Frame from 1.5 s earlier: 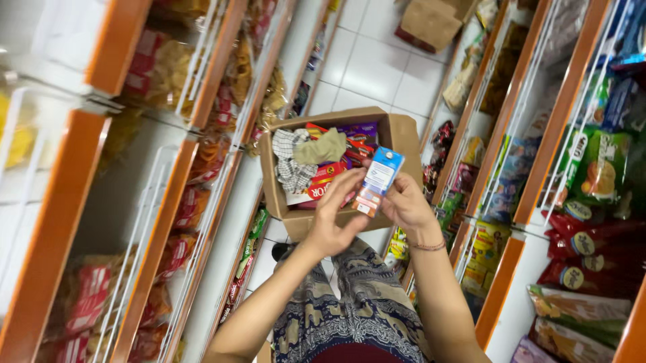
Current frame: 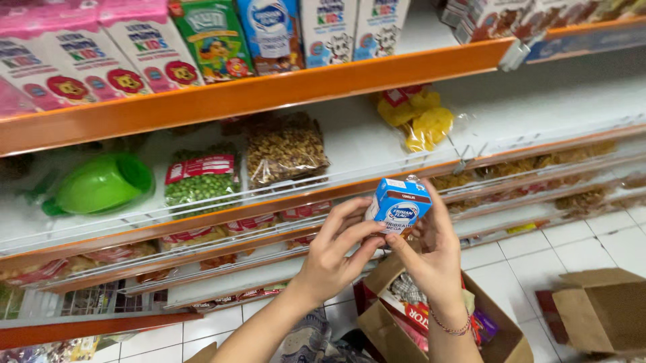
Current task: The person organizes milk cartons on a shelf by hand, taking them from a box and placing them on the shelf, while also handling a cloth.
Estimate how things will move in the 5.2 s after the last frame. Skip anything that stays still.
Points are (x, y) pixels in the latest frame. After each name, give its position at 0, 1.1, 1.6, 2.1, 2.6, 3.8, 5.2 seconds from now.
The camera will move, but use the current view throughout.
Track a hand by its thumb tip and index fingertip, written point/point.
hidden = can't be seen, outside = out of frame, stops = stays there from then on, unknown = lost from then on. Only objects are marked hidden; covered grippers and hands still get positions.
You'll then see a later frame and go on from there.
blue chocolate milk carton: (399, 208) (243, 49) (230, 32) (238, 43) (246, 45) hidden hidden
blue chocolate milk carton: hidden hidden hidden hidden hidden (471, 346) outside
pale green cloth: (467, 302) (467, 302) (467, 302) (467, 302) (467, 302) (467, 302) (449, 301)
left hand: (381, 241)/(380, 221) (192, 74)/(179, 14) (209, 74)/(185, 19) (212, 71)/(188, 17) (216, 73)/(199, 19) (443, 319)/(466, 316) (434, 312)/(460, 319)
right hand: (390, 235)/(421, 190) (250, 82)/(261, 27) (230, 71)/outside (239, 83)/(249, 21) (238, 79)/(250, 30) (485, 360)/(499, 357) outside/(451, 355)

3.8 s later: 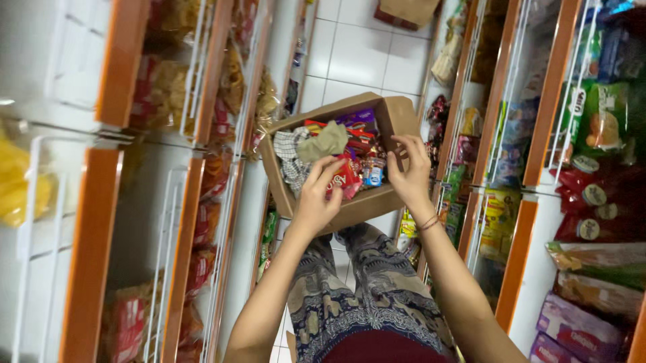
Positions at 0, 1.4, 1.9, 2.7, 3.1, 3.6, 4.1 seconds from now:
blue chocolate milk carton: (372, 172) (387, 162) (380, 161) (365, 187) (349, 215) (337, 225) (354, 217)
pale green cloth: (323, 142) (330, 136) (368, 140) (338, 201) (268, 205) (288, 213) (288, 220)
left hand: (336, 186)/(342, 160) (336, 152)/(352, 129) (374, 164)/(357, 128) (356, 232)/(353, 202) (261, 210)/(265, 176) (326, 220)/(305, 202) (276, 230)/(277, 184)
right hand: (391, 153)/(393, 139) (391, 160)/(378, 158) (384, 162)/(371, 151) (358, 184)/(330, 161) (371, 188)/(330, 172) (351, 201)/(326, 184) (380, 175)/(353, 167)

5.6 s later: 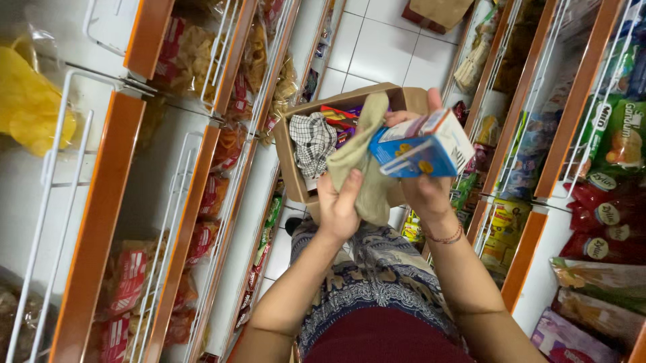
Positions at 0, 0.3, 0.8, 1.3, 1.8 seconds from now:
blue chocolate milk carton: (422, 146) (426, 156) (465, 128) (446, 140) (402, 158)
pale green cloth: (363, 159) (387, 164) (389, 137) (401, 132) hidden
black and white checkered cloth: (312, 143) (312, 143) (312, 143) (321, 127) (360, 133)
left hand: (359, 173)/(369, 149) (380, 153)/(396, 142) (400, 143)/(388, 117) (342, 143)/(321, 117) (342, 140)/(332, 119)
right hand: (420, 176)/(432, 99) (385, 168)/(442, 126) (479, 128)/(474, 112) (460, 138)/(441, 124) (411, 141)/(408, 130)

